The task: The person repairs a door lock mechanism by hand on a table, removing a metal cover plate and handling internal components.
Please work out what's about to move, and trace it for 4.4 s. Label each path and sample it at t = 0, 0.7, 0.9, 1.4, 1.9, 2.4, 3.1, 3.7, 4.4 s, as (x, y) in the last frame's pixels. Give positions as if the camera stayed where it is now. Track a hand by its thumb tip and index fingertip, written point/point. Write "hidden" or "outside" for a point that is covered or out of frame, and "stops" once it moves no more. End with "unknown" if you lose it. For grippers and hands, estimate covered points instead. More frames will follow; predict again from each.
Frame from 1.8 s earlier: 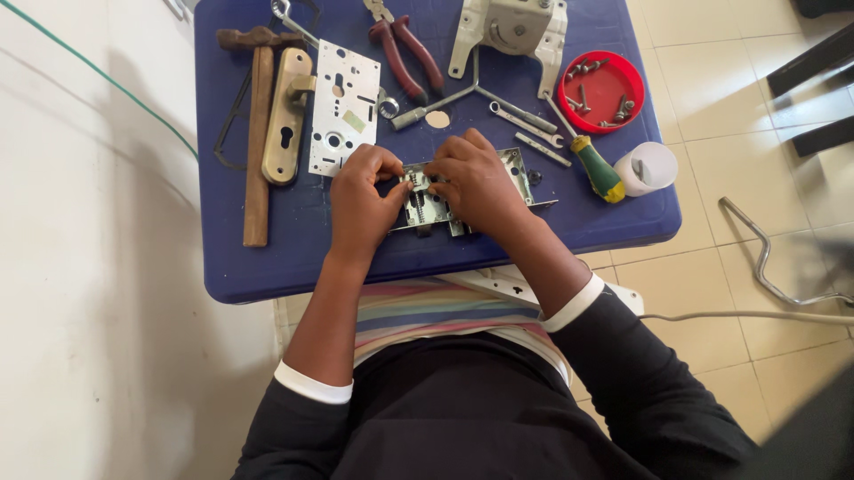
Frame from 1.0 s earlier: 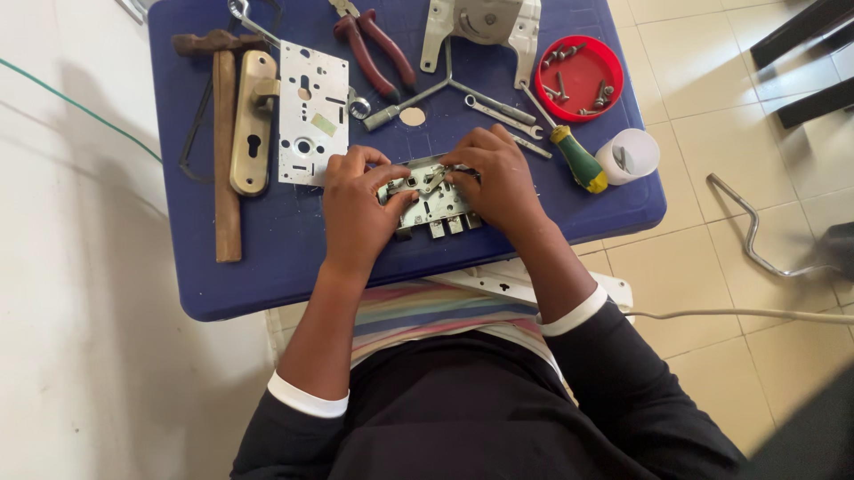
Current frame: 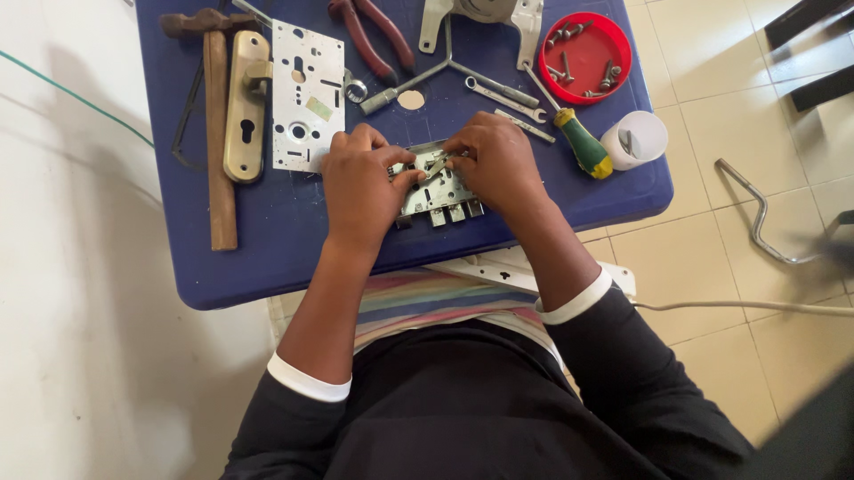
small metal lock lever with ring: (434, 169) (434, 169) (435, 167) (438, 168) (433, 171) (431, 171) (412, 175) (437, 173) (433, 179)
left hand: (424, 179)/(410, 160) (420, 177)/(408, 160) (422, 179)/(408, 165) (425, 179)/(410, 164) (419, 187)/(406, 155) (396, 182)/(391, 165) (396, 183)/(393, 171) (380, 181)/(386, 147) (383, 184)/(386, 153)
right hand: (450, 165)/(448, 148) (454, 162)/(454, 154) (455, 162)/(454, 152) (467, 156)/(457, 140) (477, 159)/(473, 141) (453, 171)/(453, 155) (421, 181)/(413, 160) (477, 172)/(451, 164) (453, 179)/(429, 168)

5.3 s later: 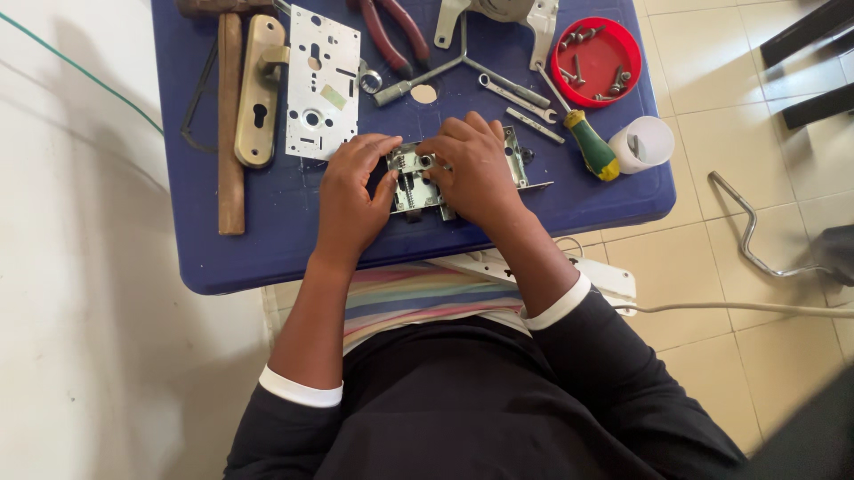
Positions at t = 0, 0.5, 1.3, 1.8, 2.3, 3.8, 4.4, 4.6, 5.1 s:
small metal lock lever with ring: hidden hidden (477, 160) hidden hidden (480, 170) (481, 177) (483, 175) (445, 177)
left hand: (395, 174)/(398, 141) (396, 173)/(399, 143) (390, 168)/(387, 154) (394, 177)/(391, 163) (395, 174)/(392, 164) (393, 177)/(392, 168) (399, 180)/(396, 172) (415, 186)/(407, 171) (446, 190)/(430, 172)
right hand: (426, 176)/(419, 155) (428, 174)/(423, 155) (478, 167)/(471, 147) (427, 194)/(411, 181) (425, 173)/(413, 172) (485, 183)/(487, 160) (485, 177)/(491, 164) (477, 177)/(484, 167) (455, 180)/(462, 170)

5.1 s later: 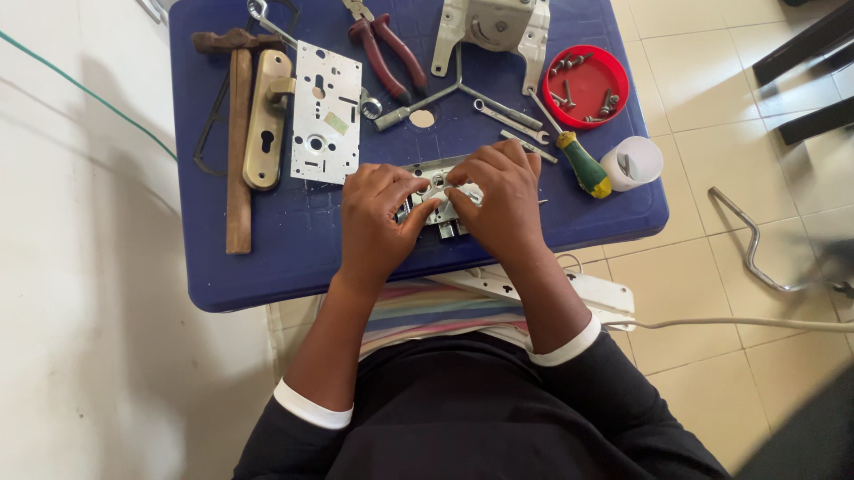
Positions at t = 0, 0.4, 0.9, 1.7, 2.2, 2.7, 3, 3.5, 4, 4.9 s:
small metal lock lever with ring: (439, 191) (438, 183) (437, 181) (436, 182) (434, 182) (442, 176) (450, 167) (443, 173) (445, 174) (426, 185)
left hand: (440, 203)/(425, 186) (432, 191)/(424, 185) (428, 188)/(420, 185) (426, 198)/(417, 181) (420, 197)/(416, 179) (412, 197)/(406, 174) (410, 192)/(408, 176) (423, 190)/(418, 173) (437, 202)/(356, 121) (400, 178)/(381, 142)
right hand: (449, 194)/(455, 184) (447, 195)/(454, 181) (452, 198)/(454, 175) (456, 192)/(455, 181) (454, 194)/(453, 182) (466, 190)/(466, 178) (474, 179)/(475, 164) (465, 185)/(467, 171) (465, 187)/(467, 173) (448, 194)/(447, 182)

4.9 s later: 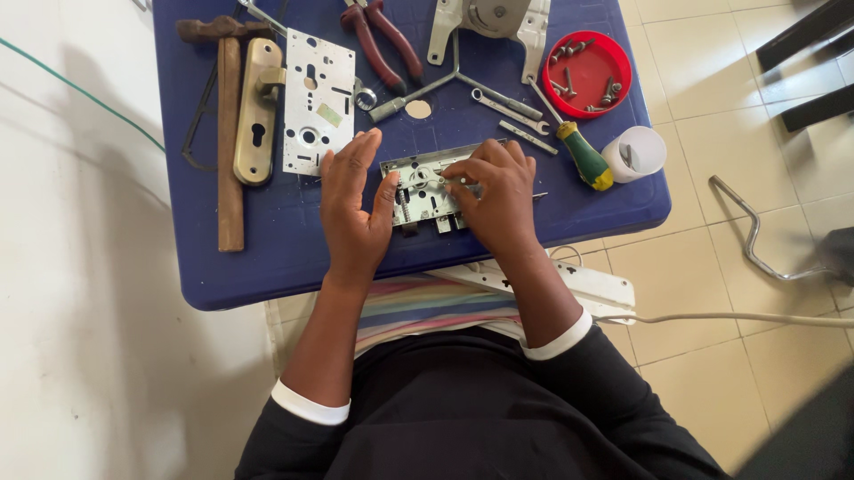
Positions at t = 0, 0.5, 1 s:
left hand: (397, 173)/(378, 135) (395, 173)/(385, 141) (419, 188)/(405, 155)

